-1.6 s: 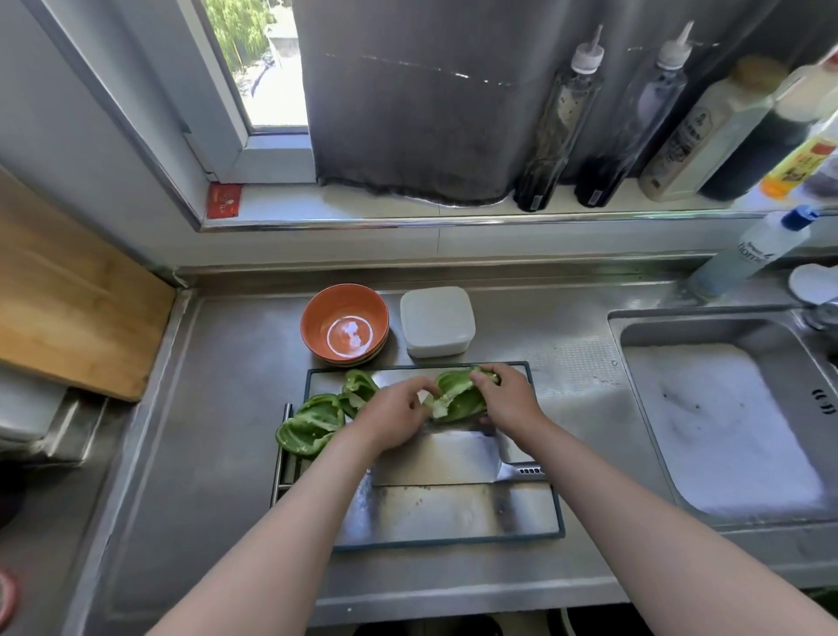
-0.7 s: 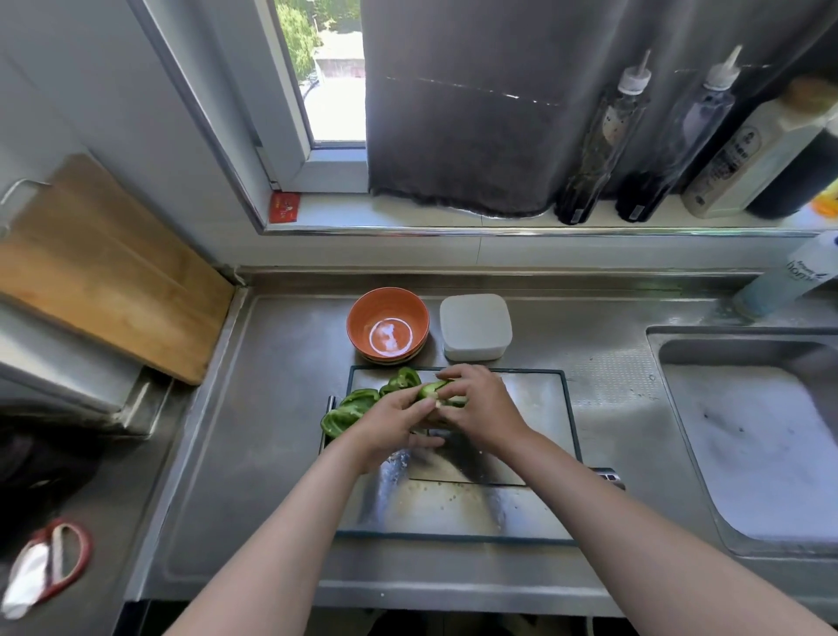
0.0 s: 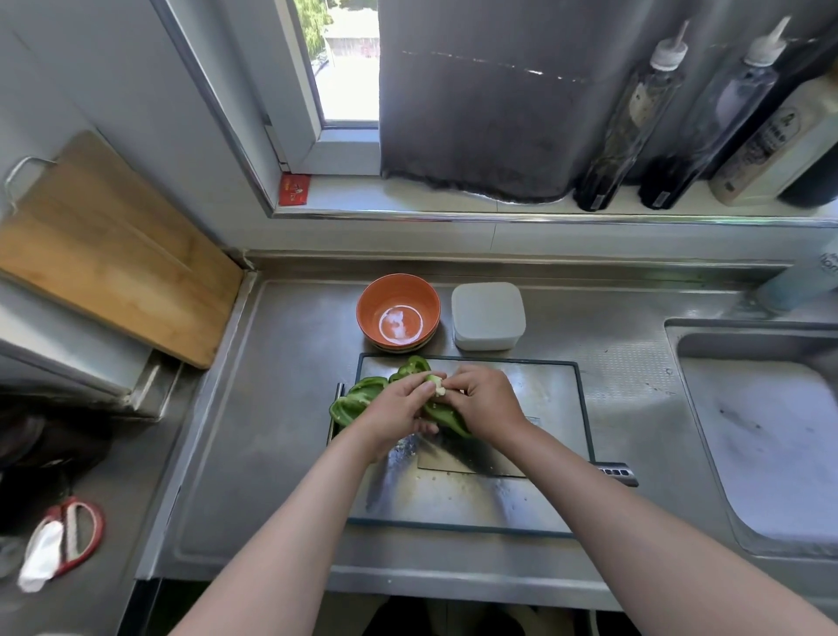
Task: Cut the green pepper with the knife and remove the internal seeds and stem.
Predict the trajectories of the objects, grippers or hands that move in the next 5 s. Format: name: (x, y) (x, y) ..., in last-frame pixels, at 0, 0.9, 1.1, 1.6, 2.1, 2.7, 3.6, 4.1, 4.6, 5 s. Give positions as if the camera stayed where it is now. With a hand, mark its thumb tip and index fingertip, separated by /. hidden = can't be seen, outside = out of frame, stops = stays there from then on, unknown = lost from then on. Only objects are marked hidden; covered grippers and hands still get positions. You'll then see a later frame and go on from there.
large green pepper half: (443, 412) (464, 425) (468, 430) (452, 426) (451, 417) (454, 411) (438, 399) (441, 397) (441, 389) (451, 385)
left hand: (434, 386)/(447, 379) (443, 389)/(458, 390) (444, 392)/(459, 397) (437, 401)/(449, 385) (419, 409)/(444, 385) (450, 384)/(464, 379) (427, 374)/(442, 367) (421, 361)/(426, 348) (434, 367)/(456, 377) (434, 362)/(449, 365)
right hand: (438, 392)/(433, 390) (451, 408)/(466, 420) (449, 403)/(467, 417) (452, 386)/(460, 396) (498, 405)/(488, 407) (446, 390)/(445, 390) (432, 395)/(433, 393) (501, 399)/(483, 386) (436, 380)/(441, 373) (469, 383)/(461, 376)

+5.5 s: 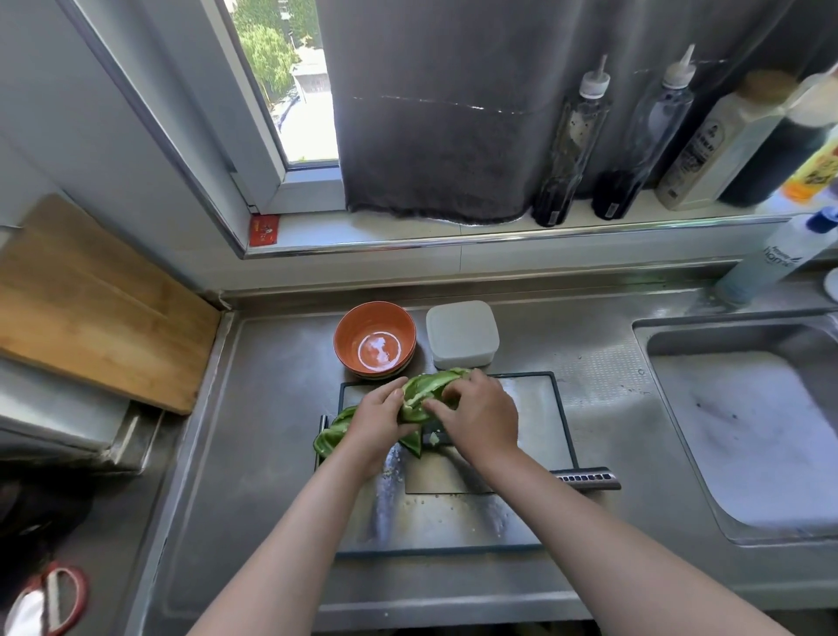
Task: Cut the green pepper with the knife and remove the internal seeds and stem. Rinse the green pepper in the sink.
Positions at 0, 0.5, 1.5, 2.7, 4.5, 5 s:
large green pepper half: (429, 391) (428, 381) (434, 416) (417, 382) outside outside
left hand: (401, 393)/(410, 382) (406, 391)/(410, 375) (410, 425)/(427, 398) (395, 399)/(408, 371) (822, 342)/(834, 346) (829, 380)/outside
right hand: (424, 399)/(443, 397) (418, 399)/(429, 393) (428, 395)/(427, 392) (458, 387)/(443, 375) outside outside

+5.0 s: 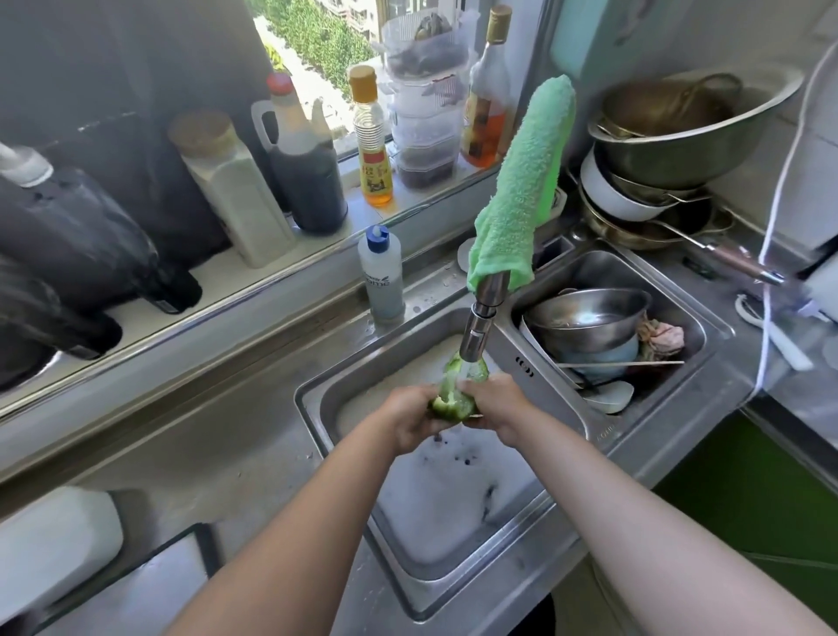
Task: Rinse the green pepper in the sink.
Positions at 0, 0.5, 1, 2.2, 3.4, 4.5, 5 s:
large green pepper half: (457, 389) (455, 375) (450, 367) (462, 393) (429, 391) (435, 371) (433, 359)
left hand: (446, 396)/(458, 395) (447, 402)/(450, 386) (460, 386)/(448, 373) (423, 382)/(430, 391) (392, 397)/(422, 382) (411, 384)/(430, 363) (427, 394)/(418, 360)
right hand: (456, 389)/(457, 391) (464, 392)/(461, 389) (476, 372)/(472, 388) (481, 377)/(478, 392) (447, 371)/(453, 377) (452, 374)/(464, 373) (451, 378)/(454, 396)

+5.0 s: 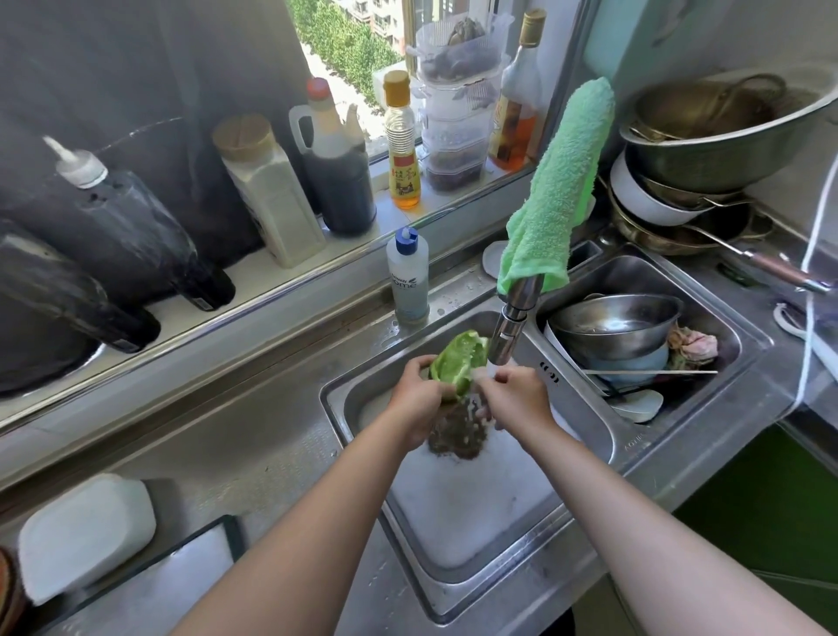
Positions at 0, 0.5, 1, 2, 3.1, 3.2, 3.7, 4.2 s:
large green pepper half: (458, 362) (454, 373) (466, 388) (467, 410) (493, 383) (497, 384) (469, 397) (459, 386)
left hand: (452, 396)/(443, 362) (457, 401)/(463, 375) (457, 414)/(468, 392) (448, 417)/(465, 391) (481, 364)/(490, 368) (481, 361)/(493, 371) (457, 358)/(455, 381) (443, 349)/(443, 366)
right hand: (476, 381)/(480, 399) (476, 368)/(471, 373) (484, 365)/(491, 393) (477, 395)/(458, 376) (516, 375)/(513, 383) (526, 394)/(520, 403) (508, 336)/(497, 327) (532, 275)/(510, 259)

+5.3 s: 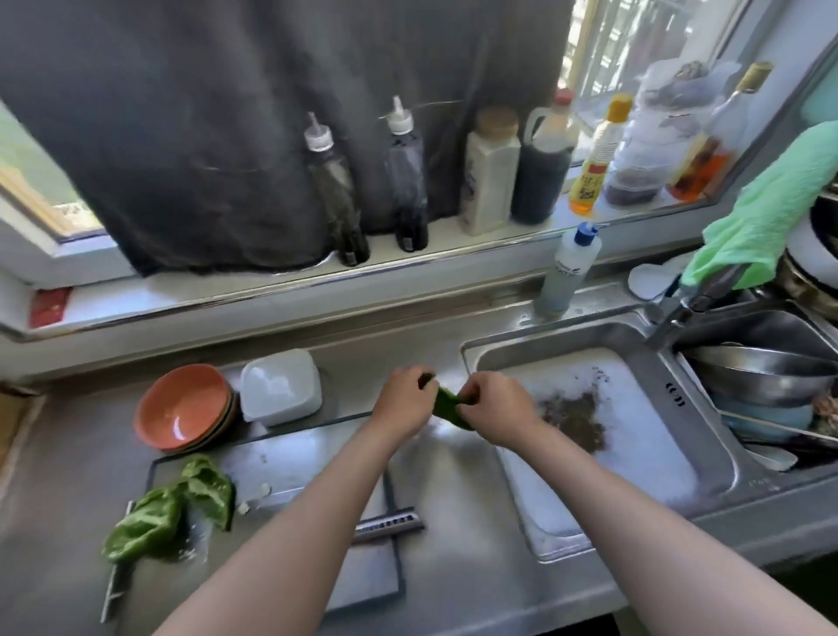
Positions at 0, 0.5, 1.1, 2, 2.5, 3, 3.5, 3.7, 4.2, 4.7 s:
large green pepper half: (450, 407) (283, 459) (307, 461) stops
small pointed green pepper piece: (209, 489) (209, 489) (209, 489) (392, 418) (598, 395) (625, 373) (619, 377) (626, 373) (618, 373) (630, 379)
left hand: (433, 381)/(434, 371) (224, 465)/(239, 450) (173, 483)/(193, 463) (374, 388)/(386, 383) (585, 367)/(598, 367) (609, 351)/(621, 350) (613, 370)/(606, 364) (617, 365)/(610, 363) (612, 370)/(611, 368) (624, 379)/(620, 367)
right hand: (465, 407)/(460, 405) (315, 476)/(305, 471) (214, 483)/(224, 454) (395, 398)/(400, 417) (647, 355)/(644, 360) (668, 321)/(671, 318) (630, 383)/(623, 382) (635, 379)/(644, 358) (629, 381)/(635, 378) (619, 357)/(620, 357)

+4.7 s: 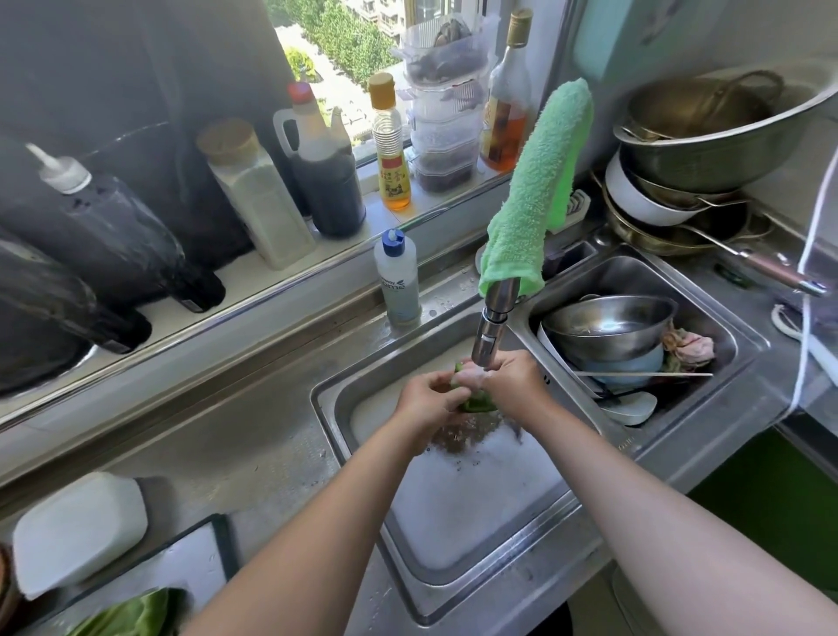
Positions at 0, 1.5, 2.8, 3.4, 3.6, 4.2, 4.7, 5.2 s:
large green pepper half: (124, 618) (124, 618) (124, 618) (124, 618) (124, 618) (124, 618) outside (120, 622)
small pointed green pepper piece: (475, 393) (468, 385) (463, 387) (434, 410) (418, 408) (301, 469) (119, 577) (162, 575)
left hand: (470, 396)/(466, 380) (443, 365)/(453, 363) (443, 388)/(448, 373) (409, 412)/(419, 397) (399, 424)/(406, 407) (285, 491)/(293, 460) outside/(95, 602) (52, 633)/(64, 602)
right hand: (453, 378)/(458, 374) (480, 379)/(473, 368) (502, 289)/(474, 288) (453, 417)/(426, 395) (438, 410)/(419, 392) (319, 464)/(318, 460) (142, 574)/(147, 558) (173, 569)/(191, 539)

